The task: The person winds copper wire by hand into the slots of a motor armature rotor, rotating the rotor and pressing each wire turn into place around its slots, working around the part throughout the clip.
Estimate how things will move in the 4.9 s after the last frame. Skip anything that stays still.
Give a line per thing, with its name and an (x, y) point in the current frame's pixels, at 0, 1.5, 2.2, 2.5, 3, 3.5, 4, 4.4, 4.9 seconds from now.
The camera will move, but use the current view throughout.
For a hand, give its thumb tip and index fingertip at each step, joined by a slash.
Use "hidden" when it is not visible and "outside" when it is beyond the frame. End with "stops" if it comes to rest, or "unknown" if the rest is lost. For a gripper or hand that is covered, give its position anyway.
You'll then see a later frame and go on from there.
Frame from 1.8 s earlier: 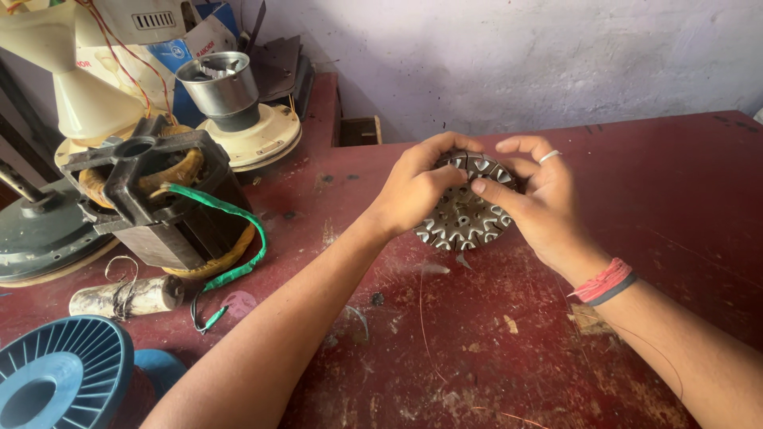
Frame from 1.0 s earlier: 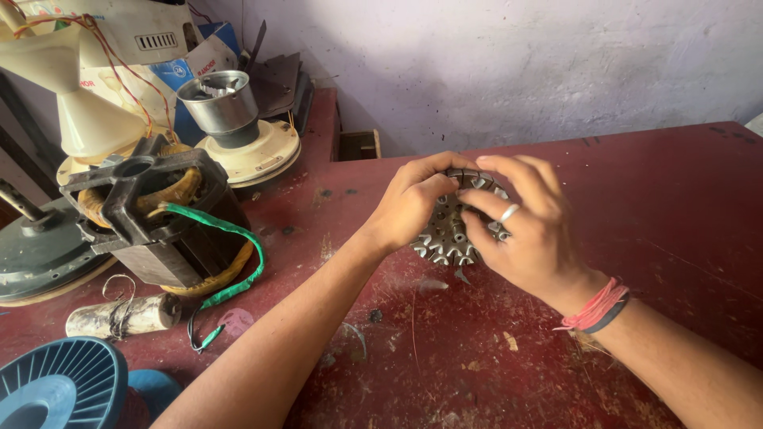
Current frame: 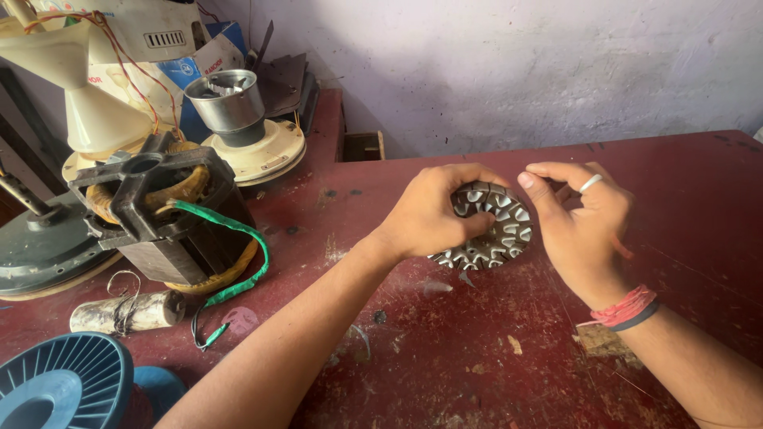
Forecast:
thin copper wire: (520, 181) (486, 204) (471, 225) (459, 244) (447, 279) (445, 303) (487, 318) (489, 324) (423, 337)
left hand: (486, 225)/(502, 190) (487, 215)/(492, 178) (460, 197)/(468, 176) (454, 187)/(458, 175) (474, 193)/(464, 186) (474, 193)/(462, 193) (473, 200)/(485, 172) (476, 209)/(479, 182) (487, 216)/(491, 191)
right hand: (525, 179)/(532, 169) (495, 212)/(495, 199) (479, 231)/(473, 223) (469, 248)/(463, 243) (438, 284)/(439, 276) (439, 293)/(435, 294) (429, 300)/(432, 296) (428, 304)/(433, 304) outside/(408, 421)

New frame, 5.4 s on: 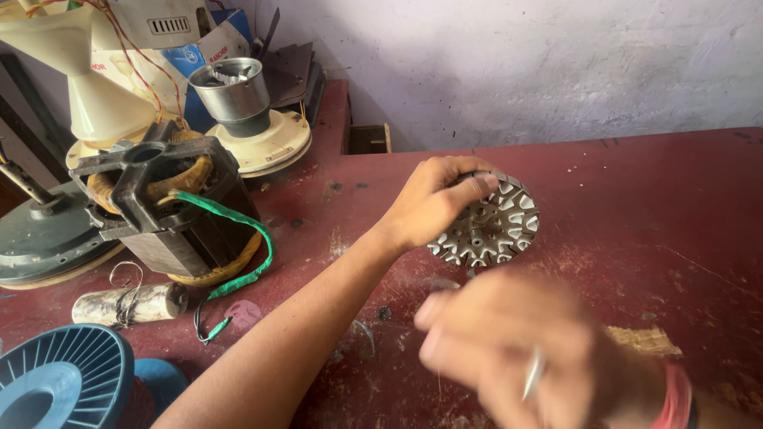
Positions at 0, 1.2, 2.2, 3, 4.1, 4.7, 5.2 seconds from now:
thin copper wire: (439, 334) (448, 286) (475, 208) (445, 330) (637, 202) (657, 220) (652, 231)
left hand: (490, 182)/(499, 182) (493, 196)/(499, 185) (479, 181)/(495, 180) (481, 187)/(496, 182) (495, 213)/(502, 188) (502, 219)/(510, 187) (501, 221)/(515, 166)
right hand: (465, 353)/(444, 343) (454, 265)/(458, 274) (492, 223)/(488, 213) (465, 371)/(448, 359) (535, 189)/(534, 186) (553, 180)/(558, 174) (541, 187)/(543, 176)

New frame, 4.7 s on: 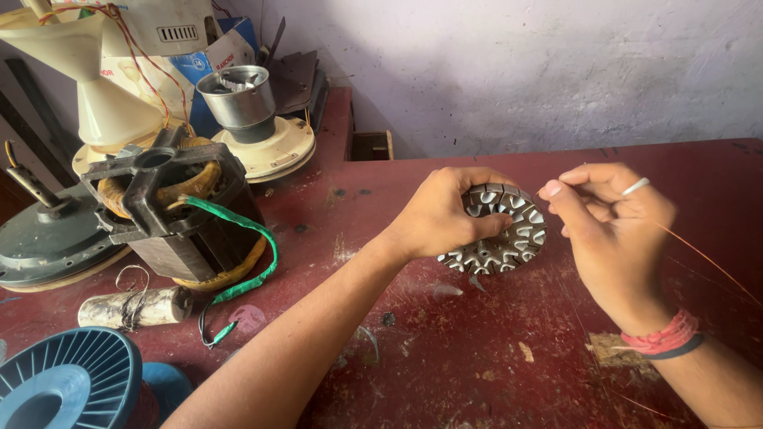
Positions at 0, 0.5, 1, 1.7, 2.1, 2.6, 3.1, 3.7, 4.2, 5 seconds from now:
thin copper wire: (662, 228) (657, 239) (531, 203) (601, 253) (580, 281) (560, 301) (547, 303) (513, 319) (462, 294) (459, 297)
left hand: (506, 226)/(514, 193) (505, 227)/(520, 173) (502, 223)/(510, 187) (475, 211)/(486, 186) (472, 204)/(475, 176) (480, 196)/(475, 184) (487, 197)/(484, 190) (494, 203)/(481, 199) (499, 215)/(493, 205) (495, 202)/(500, 183)
right hand: (557, 187)/(563, 181) (546, 194)/(548, 183) (527, 205)/(536, 188) (503, 218)/(501, 207) (483, 245)/(484, 239) (466, 269)/(467, 268) (463, 261)/(460, 259) (460, 275)/(458, 279) (447, 283)/(452, 283) (443, 288)/(447, 286)

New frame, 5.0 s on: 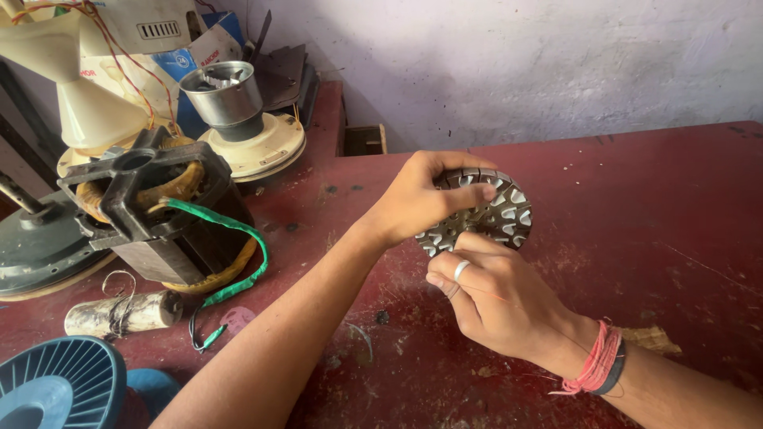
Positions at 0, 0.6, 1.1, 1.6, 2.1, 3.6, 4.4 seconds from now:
thin copper wire: (452, 291) (450, 295) (423, 324) (465, 206) (456, 328) (523, 182) (600, 201)
left hand: (486, 194)/(491, 175) (478, 205)/(480, 176) (476, 189)/(482, 176) (474, 174)/(483, 181) (486, 192)/(484, 179) (482, 210)/(487, 181) (499, 223)/(521, 180)
right hand: (435, 282)/(439, 280) (437, 285)/(437, 288) outside (476, 221)/(475, 205) (451, 275)/(448, 283) (530, 184)/(532, 179) (538, 175)/(536, 164)

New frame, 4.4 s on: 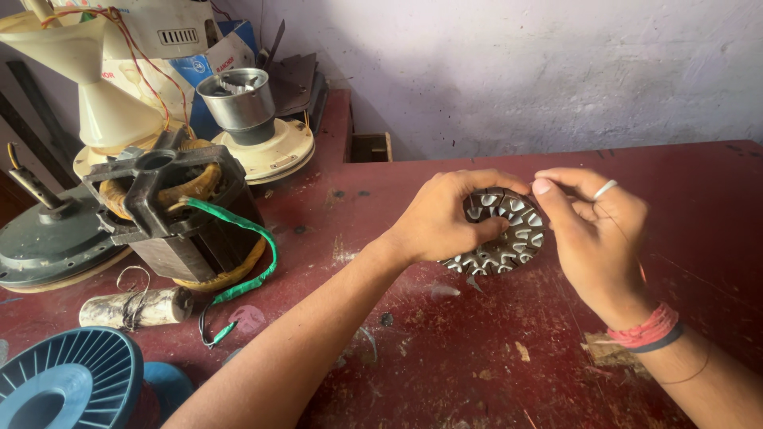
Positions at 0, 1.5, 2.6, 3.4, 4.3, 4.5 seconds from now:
round slotted metal rotor: (491, 230) (486, 228) (480, 224) (480, 229) (461, 222) (466, 223)
thin copper wire: (602, 212) (494, 216) (475, 295) (452, 316) (448, 314) (432, 343)
left hand: (503, 231)/(526, 189) (485, 217)/(498, 192) (480, 199)/(478, 185) (482, 222)/(480, 203) (465, 198)/(466, 175) (474, 206)/(476, 177)
right hand: (542, 185)/(541, 175) (503, 221)/(502, 211) (456, 281)/(458, 278) (437, 306)/(447, 311) (436, 306)/(442, 310) (439, 332)/(433, 340)

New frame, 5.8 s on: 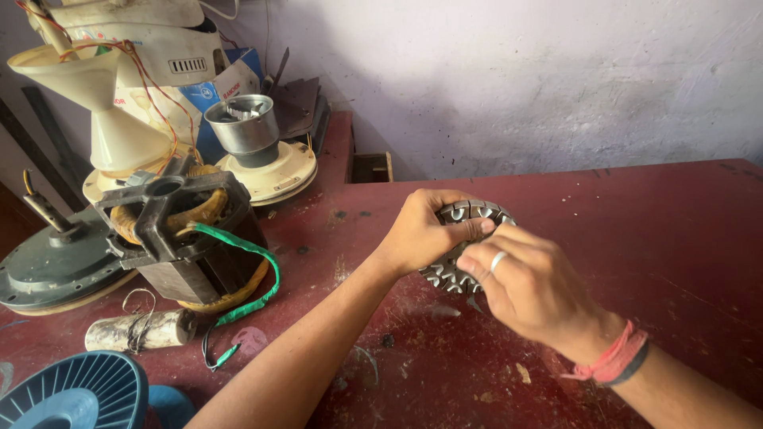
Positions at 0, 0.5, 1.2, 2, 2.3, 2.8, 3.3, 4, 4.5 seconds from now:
round slotted metal rotor: (469, 245) (473, 246) (471, 247) (486, 252) stops
thin copper wire: (475, 272) (485, 270) (498, 269) (529, 203) (526, 208) (598, 262) (614, 258) (501, 228) (501, 231)
left hand: (489, 225)/(488, 216) (478, 216)/(487, 214) (479, 232)/(486, 218) (500, 252)/(518, 214) (497, 249)/(518, 214) (495, 247)/(512, 185) (496, 250)/(515, 184) (497, 249)/(523, 197) (496, 248)/(516, 206)
right hand: (465, 271)/(469, 268) outside/(420, 414) (488, 246)/(490, 245) (533, 202)/(541, 200) (535, 207)/(538, 202) (541, 217)/(543, 211) (541, 214)/(545, 207) (508, 235)/(505, 219) (505, 238)/(506, 223)

